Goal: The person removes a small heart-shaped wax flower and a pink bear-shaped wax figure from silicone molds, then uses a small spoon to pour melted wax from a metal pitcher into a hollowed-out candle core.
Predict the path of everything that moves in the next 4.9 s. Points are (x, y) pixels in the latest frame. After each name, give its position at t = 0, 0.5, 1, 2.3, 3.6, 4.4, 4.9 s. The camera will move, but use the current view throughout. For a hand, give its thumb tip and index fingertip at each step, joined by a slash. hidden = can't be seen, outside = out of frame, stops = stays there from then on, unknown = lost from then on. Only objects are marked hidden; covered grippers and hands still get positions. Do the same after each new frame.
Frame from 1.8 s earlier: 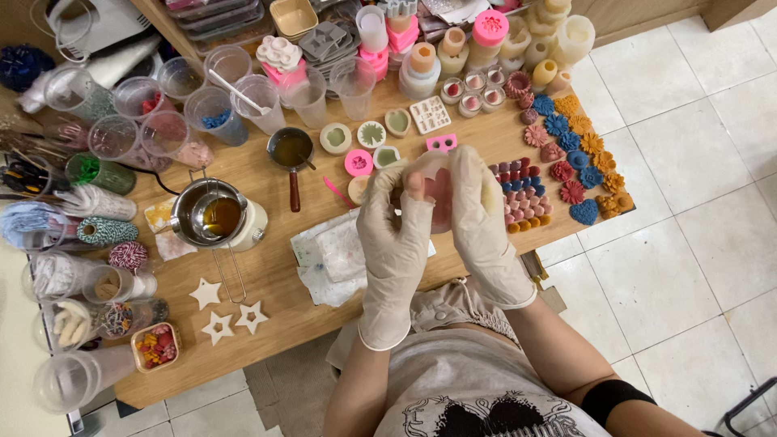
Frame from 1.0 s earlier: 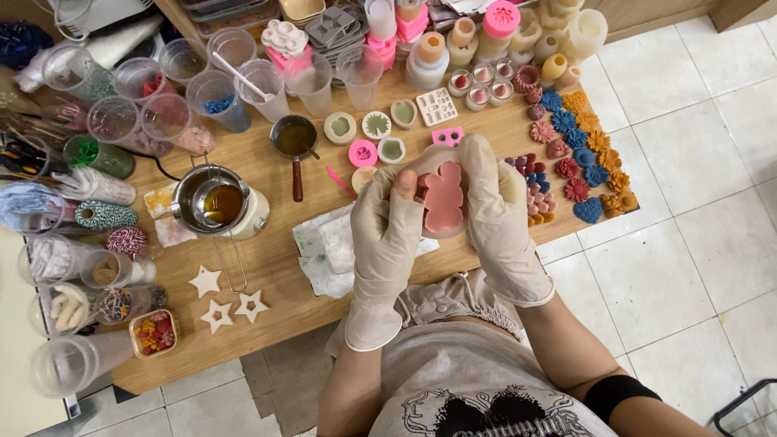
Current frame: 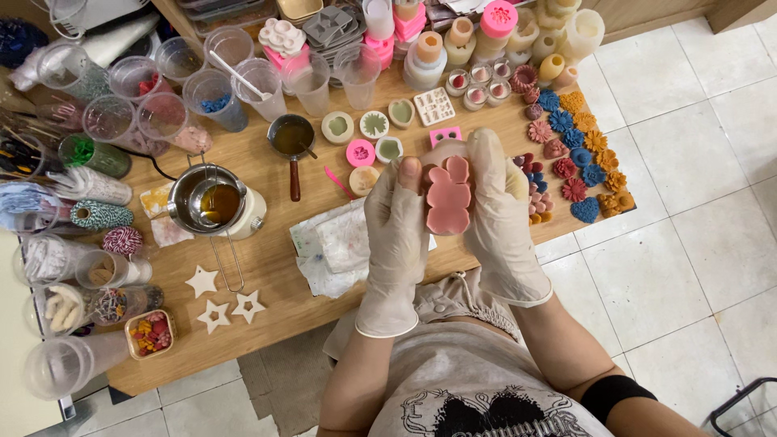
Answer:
pink bear-shaped wax figure: (448, 197) (429, 184) (423, 162) (432, 196) (401, 189) (415, 161) (465, 151)
translucent silicone bear mold: (446, 182) (430, 176) (394, 156) (414, 158) (397, 164) (356, 159) (369, 202)
left hand: (406, 162)/(431, 166) (387, 163)/(404, 172) (392, 167)/(389, 155) (399, 188)/(402, 160) (362, 179)/(380, 151) (353, 176)/(341, 166) (348, 195)/(355, 210)
right hand: (492, 142)/(466, 155) (469, 143)/(468, 130) (409, 192)/(441, 133) (451, 141)/(429, 133) (448, 148)/(433, 118) (434, 179)/(437, 134) (497, 153)/(466, 150)

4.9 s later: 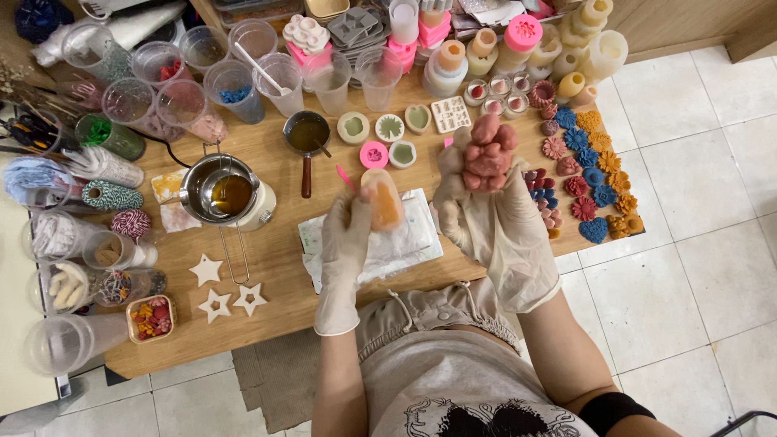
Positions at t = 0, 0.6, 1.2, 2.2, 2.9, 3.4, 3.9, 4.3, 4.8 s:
pink bear-shaped wax figure: (488, 155) (458, 172) (441, 212) (418, 219) (442, 213) (444, 215) (445, 213) (448, 214) (421, 205)
translucent silicone bear mold: (382, 200) (382, 242) hidden hidden (370, 239) stops
left hand: (362, 192)/(367, 207) (379, 227)/(374, 229) (390, 231)/(407, 167) (430, 235)/(413, 195) (459, 233)/(426, 190) (453, 232)/(429, 187) (446, 236)/(434, 188) (450, 233)/(437, 189) (395, 200)/(424, 184)
right hand: (522, 160)/(489, 155) (479, 198)/(464, 176) (442, 239)/(476, 180) (471, 218)/(475, 184) (482, 205)/(486, 188) (480, 210)/(494, 195) (486, 211)/(494, 189) (483, 214)/(492, 196) (494, 217)/(484, 186)

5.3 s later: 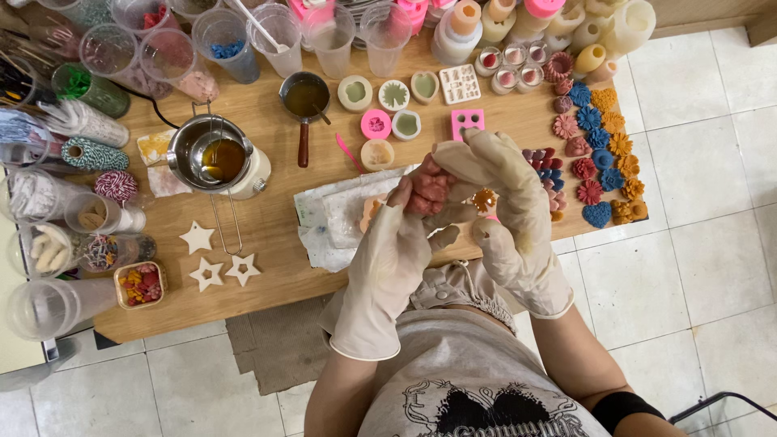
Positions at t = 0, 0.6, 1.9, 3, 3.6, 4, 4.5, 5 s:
pink bear-shaped wax figure: (427, 186) (450, 177) (528, 222) (586, 221) (586, 219) (580, 216) (562, 221) (562, 221)
left hand: (400, 183)/(436, 174) (396, 186)/(411, 166) (466, 213)/(489, 225) (512, 217)/(502, 221) (507, 215)/(497, 219) (508, 208)/(496, 214) (451, 213)/(451, 218) (539, 344)/(539, 338)
right hand: (481, 227)/(482, 136) (433, 222)/(480, 138) (493, 250)/(541, 222) (554, 235)/(585, 214) (554, 233)/(593, 216) (550, 230)/(587, 212) (546, 239)/(568, 226) (565, 254)/(545, 248)

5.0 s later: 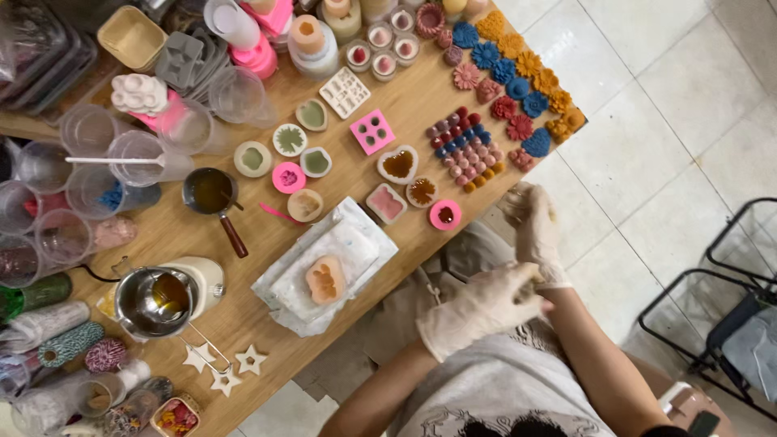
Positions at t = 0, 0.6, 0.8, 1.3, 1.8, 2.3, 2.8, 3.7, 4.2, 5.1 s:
left hand: (543, 300)/(542, 289) (533, 285)/(528, 272) (548, 296)/(539, 288) (549, 307)/(540, 283) (453, 308)/(444, 307) (407, 310)/(400, 309) (435, 283)/(430, 276) (470, 285)/(463, 281) (412, 288)/(400, 278) (352, 279)/(306, 255)
right hand: (534, 187)/(514, 188) (513, 198)/(498, 204) (523, 197)/(504, 202) (466, 224)/(475, 197) (427, 230)/(443, 179) (439, 231)/(450, 197) (476, 206)/(484, 189) (491, 208)/(495, 195) (500, 206)/(503, 188) (471, 228)/(467, 209)

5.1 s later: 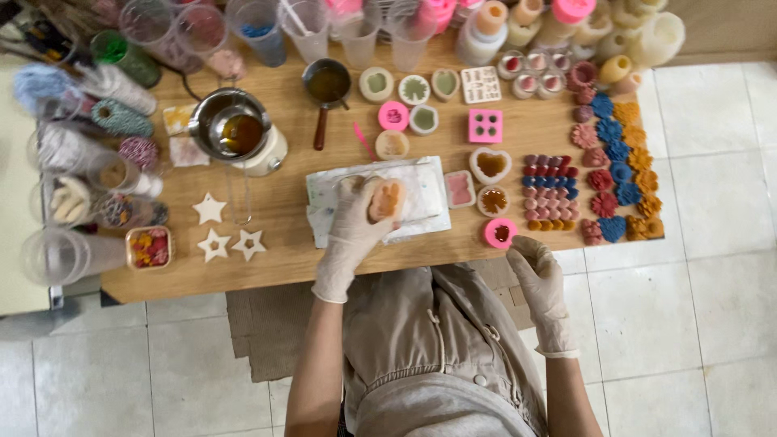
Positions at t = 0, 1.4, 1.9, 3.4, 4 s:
metal wax pitcher with wire handle: (231, 125) (279, 150) (368, 176) (376, 189) (358, 182)
small metal spoon: (231, 140) (266, 162) (367, 185) (393, 178) (385, 182)
left hand: (397, 226)/(380, 178) (305, 227)/(306, 238) (380, 265)/(373, 281) (378, 272)/(373, 277) (366, 263)/(361, 267)
right hand: (513, 255)/(516, 241) (385, 159)/(384, 136) (410, 160)/(411, 139) (416, 162)/(409, 162) (412, 150)/(403, 151)

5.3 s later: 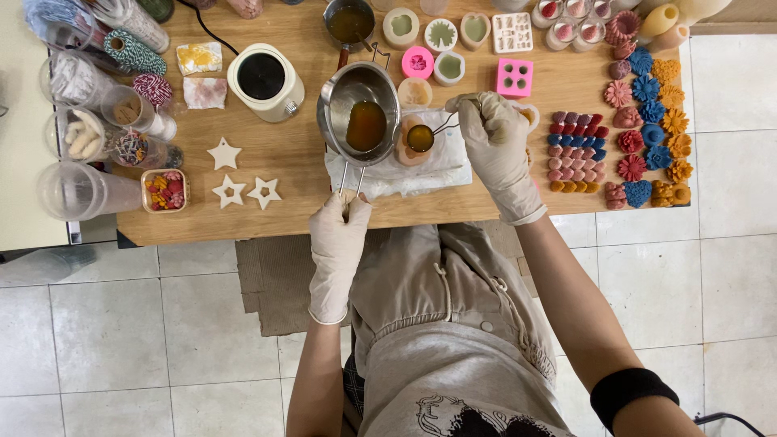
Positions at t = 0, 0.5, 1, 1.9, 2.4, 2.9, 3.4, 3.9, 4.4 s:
metal wax pitcher with wire handle: (359, 113) (358, 111) (355, 109) (386, 121) (388, 122) (373, 116) (360, 110) (360, 109) (367, 113)
small metal spoon: (436, 130) (431, 124) (420, 126) (406, 113) (412, 118) (423, 122) (434, 127) (420, 127) (422, 108)
left hand: (364, 198)/(360, 203) (362, 198)/(358, 202) (361, 196)/(357, 201) (380, 211)/(376, 214) (383, 209)/(377, 212) (371, 203)/(366, 207) (361, 197)/(357, 200) (362, 196)/(357, 199) (367, 201)/(362, 202)
right hand: (466, 104)/(455, 107) (449, 118)/(441, 109) (439, 141)/(429, 130) (431, 99)/(422, 93) (445, 88)/(435, 91) (458, 92)/(447, 96) (461, 111)/(450, 109) (434, 142)/(420, 132) (458, 89)/(448, 86)

